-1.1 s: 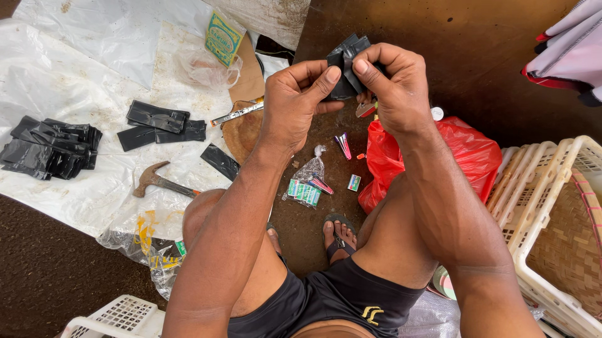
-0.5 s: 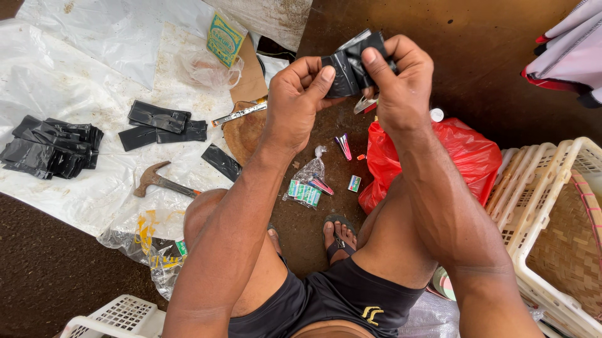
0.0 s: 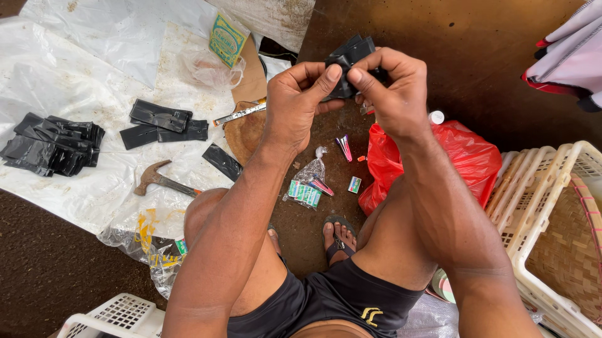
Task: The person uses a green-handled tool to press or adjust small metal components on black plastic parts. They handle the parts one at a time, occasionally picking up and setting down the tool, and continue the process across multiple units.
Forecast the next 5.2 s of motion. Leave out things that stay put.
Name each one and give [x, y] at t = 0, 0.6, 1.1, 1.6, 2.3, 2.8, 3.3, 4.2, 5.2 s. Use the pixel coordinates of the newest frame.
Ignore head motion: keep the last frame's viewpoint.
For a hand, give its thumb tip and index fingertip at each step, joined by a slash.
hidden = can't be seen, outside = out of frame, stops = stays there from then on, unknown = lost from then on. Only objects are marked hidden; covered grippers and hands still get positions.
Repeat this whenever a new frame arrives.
bunch of black plastic strips: [349, 66] [351, 64] [346, 69] [348, 65] [361, 53] [344, 62] [304, 54] [307, 60] [298, 55]
green-handled metal stapler: [369, 105] hidden hidden [374, 89] [369, 93] [389, 79] [357, 106] [368, 104] [359, 120]
left hand: [334, 72]/[338, 73] [331, 75]/[337, 74] [328, 71]/[328, 74] [328, 72]/[332, 69] [299, 57]/[331, 63] [291, 57]/[309, 58] [294, 52]/[300, 26] [308, 60]/[314, 41] [313, 63]/[305, 39]
right hand: [350, 73]/[354, 77] [345, 70]/[355, 72] [358, 66]/[353, 65] [352, 74]/[352, 67] [356, 66]/[385, 18] [358, 65]/[365, 51] [326, 88]/[331, 68] [338, 81]/[342, 74] [343, 73]/[348, 79]

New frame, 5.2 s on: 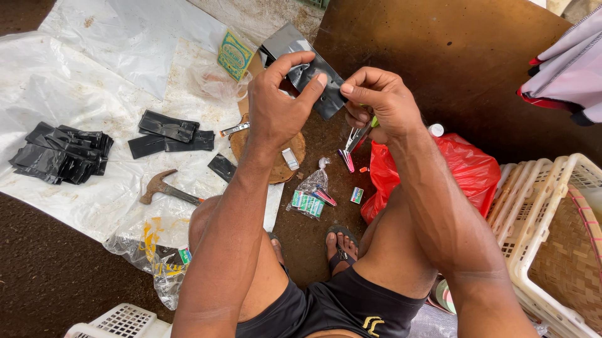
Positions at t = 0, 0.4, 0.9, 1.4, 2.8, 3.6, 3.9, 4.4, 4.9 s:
bunch of black plastic strips: [305, 70] [321, 85] [308, 61] [303, 64] [287, 59] [275, 55] [283, 59] [288, 61] [290, 62]
green-handled metal stapler: [362, 131] [369, 108] [364, 80] [361, 80] [356, 96] [326, 110] [328, 112] [330, 110] [333, 109]
left hand: [319, 77]/[312, 56] [346, 109]/[322, 65] [334, 92]/[309, 45] [300, 72]/[301, 46] [306, 88]/[292, 41] [291, 89]/[275, 31] [298, 99]/[285, 39] [305, 100]/[293, 41] [307, 103]/[294, 43]
right hand: [347, 88]/[352, 93] [425, 38]/[373, 55] [359, 70]/[351, 66] [326, 83]/[333, 70] [326, 98]/[331, 99] [331, 103]/[321, 95] [336, 103]/[319, 92] [334, 100]/[322, 93] [332, 98]/[327, 94]

